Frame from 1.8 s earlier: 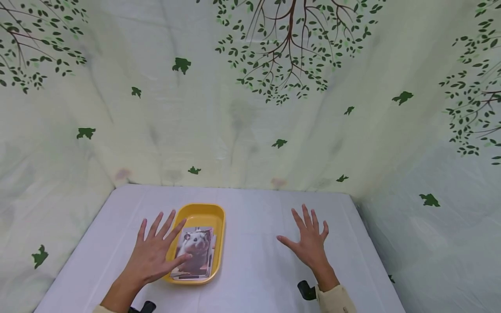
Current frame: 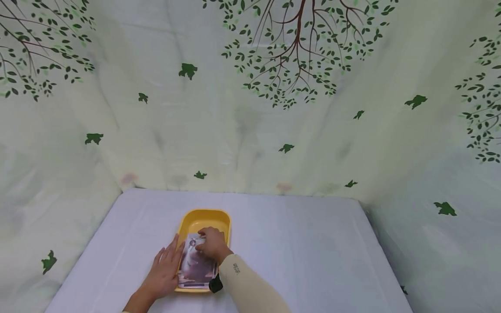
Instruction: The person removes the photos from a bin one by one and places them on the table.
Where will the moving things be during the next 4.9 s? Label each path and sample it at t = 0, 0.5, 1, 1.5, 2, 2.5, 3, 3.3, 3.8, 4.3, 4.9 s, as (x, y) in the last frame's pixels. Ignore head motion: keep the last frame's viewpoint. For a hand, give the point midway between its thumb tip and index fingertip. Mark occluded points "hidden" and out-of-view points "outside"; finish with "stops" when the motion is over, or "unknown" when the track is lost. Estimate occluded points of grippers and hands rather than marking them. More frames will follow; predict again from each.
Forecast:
white hamster photo: (198, 259) (197, 259) (198, 262) (198, 264) (198, 264) (199, 263) (199, 260) (200, 252) (220, 226) (254, 217) (254, 232)
right hand: (190, 240) (192, 242) (189, 243) (188, 243) (187, 244) (188, 241) (190, 237) (194, 231) (217, 205) (250, 199) (248, 214)

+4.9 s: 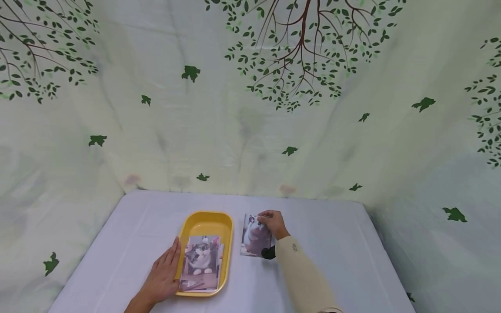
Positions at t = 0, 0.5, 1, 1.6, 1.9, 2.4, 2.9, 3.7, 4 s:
grey and white kitten photo: (200, 263) (200, 263) (200, 263) (200, 263) (200, 263) (200, 263) (199, 264) (198, 264) (204, 250)
right hand: (251, 217) (250, 218) (232, 216) (198, 233) (192, 238) (192, 241) (194, 245) (188, 245) (198, 229)

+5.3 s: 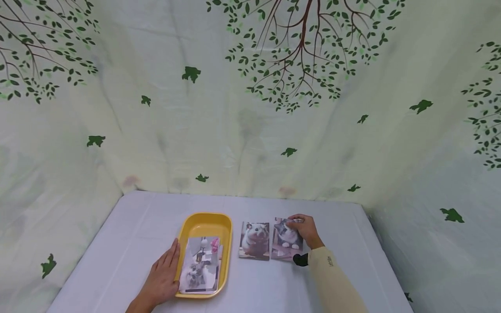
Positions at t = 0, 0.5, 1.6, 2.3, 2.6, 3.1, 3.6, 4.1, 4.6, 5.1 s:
right hand: (280, 221) (277, 224) (231, 222) (196, 235) (195, 235) (194, 234) (194, 239) (192, 239) stops

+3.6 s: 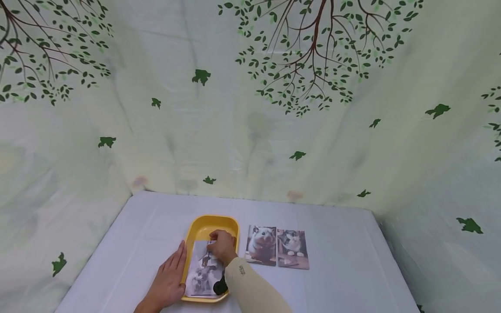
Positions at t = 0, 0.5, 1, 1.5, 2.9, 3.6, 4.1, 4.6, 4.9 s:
pale grey photo with pink corner: (205, 269) (205, 270) (204, 269) (205, 266) (285, 237) (327, 248) (328, 252) stops
right hand: (201, 241) (199, 241) (196, 241) (197, 240) (282, 210) (319, 224) (318, 231) (318, 227) (313, 223)

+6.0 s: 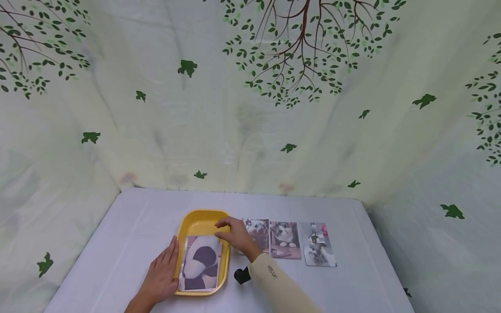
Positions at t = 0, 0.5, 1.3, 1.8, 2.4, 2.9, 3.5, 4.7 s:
photo with black and white rounded shape: (200, 263) (200, 263) (200, 263) (198, 264) (199, 264) (199, 263) (199, 263) (244, 235)
right hand: (209, 229) (196, 232) (193, 239) (193, 238) (193, 239) (191, 237) (188, 238) (241, 211)

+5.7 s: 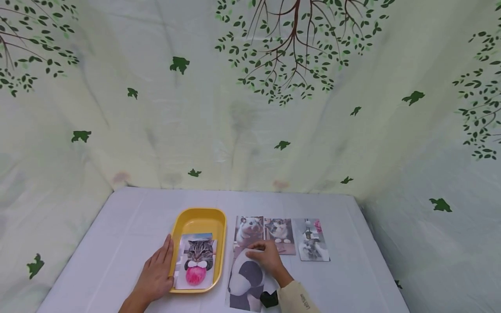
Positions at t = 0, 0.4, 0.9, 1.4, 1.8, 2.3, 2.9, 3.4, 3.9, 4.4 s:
right hand: (240, 251) (237, 256) (236, 252) (216, 236) (197, 233) (188, 235) (187, 240) stops

